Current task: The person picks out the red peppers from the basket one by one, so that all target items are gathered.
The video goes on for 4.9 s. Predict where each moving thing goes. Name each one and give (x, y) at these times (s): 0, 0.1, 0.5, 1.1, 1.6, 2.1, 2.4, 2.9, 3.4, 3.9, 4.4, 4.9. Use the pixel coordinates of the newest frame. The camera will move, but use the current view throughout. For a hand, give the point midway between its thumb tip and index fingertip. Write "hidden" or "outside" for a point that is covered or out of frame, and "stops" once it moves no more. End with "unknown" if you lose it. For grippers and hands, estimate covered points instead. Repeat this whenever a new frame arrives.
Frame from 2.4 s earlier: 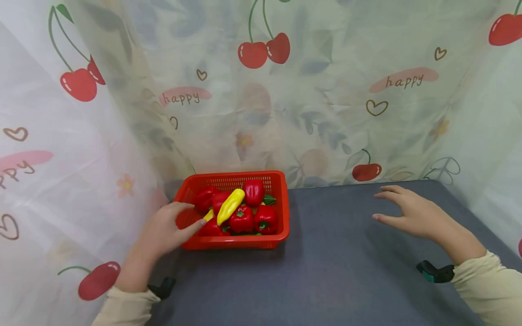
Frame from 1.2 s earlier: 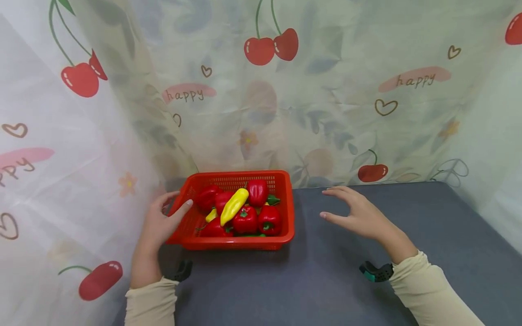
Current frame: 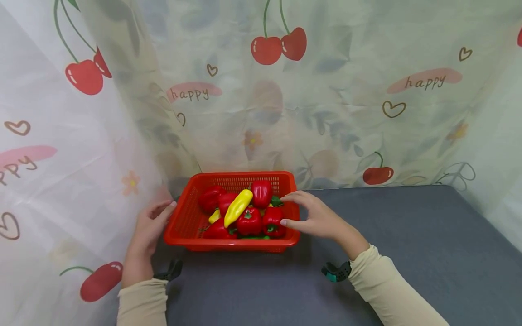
right hand: (280, 210) (278, 211) (271, 213) (263, 217) (263, 219) (260, 218) (257, 217) (252, 218) (250, 219) (251, 220) (251, 220) (254, 216)

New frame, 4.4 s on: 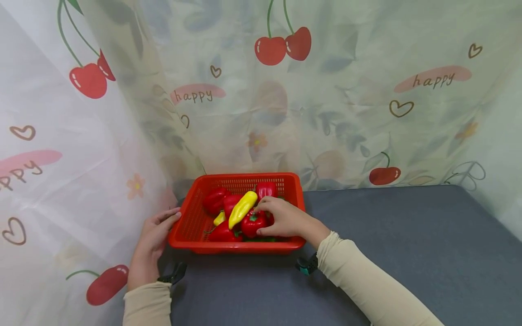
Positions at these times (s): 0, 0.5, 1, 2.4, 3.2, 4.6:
red bell pepper: (254, 224) (257, 221) (272, 207) (364, 194) (410, 201) (408, 208)
right hand: (256, 222) (259, 219) (275, 205) (366, 188) (410, 195) (407, 201)

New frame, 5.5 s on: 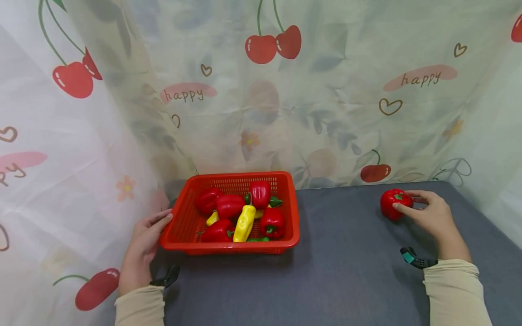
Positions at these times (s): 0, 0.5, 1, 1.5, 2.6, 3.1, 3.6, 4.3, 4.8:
right hand: (395, 197) (395, 191) (355, 186) (323, 184) (281, 184) (267, 180) (259, 184) (255, 189) (255, 191)

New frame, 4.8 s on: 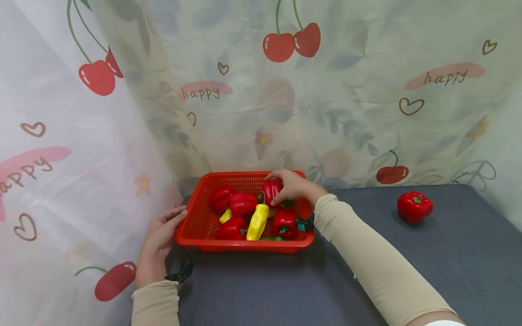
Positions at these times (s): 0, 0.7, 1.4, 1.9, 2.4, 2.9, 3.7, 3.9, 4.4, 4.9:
red bell pepper: (273, 191) (275, 185) (292, 179) (311, 175) (335, 186) (355, 195) (361, 202) (363, 203) stops
right hand: (268, 190) (270, 183) (289, 177) (310, 173) (332, 183) (351, 190) (356, 196) (359, 197) stops

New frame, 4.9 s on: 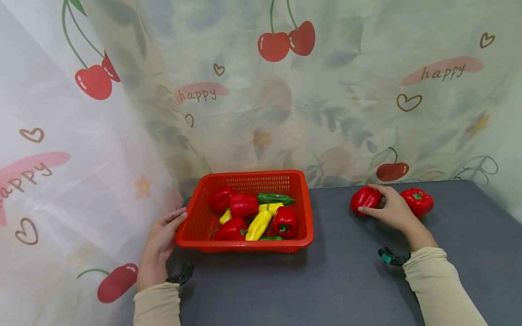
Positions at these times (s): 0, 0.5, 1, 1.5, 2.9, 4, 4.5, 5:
right hand: (361, 196) (359, 196) (355, 194) (331, 189) (272, 215) (274, 220) stops

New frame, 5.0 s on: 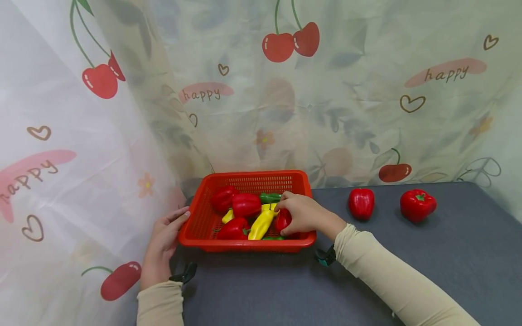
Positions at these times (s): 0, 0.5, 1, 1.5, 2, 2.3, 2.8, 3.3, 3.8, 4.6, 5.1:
red bell pepper: (285, 221) (284, 220) (283, 218) (289, 204) (323, 201) (346, 211) (389, 232) (411, 236) (422, 239) (437, 249) (437, 249)
right hand: (277, 222) (276, 220) (275, 219) (285, 203) (319, 200) (343, 207) (382, 225) (405, 229) (414, 230) (428, 232) (424, 230)

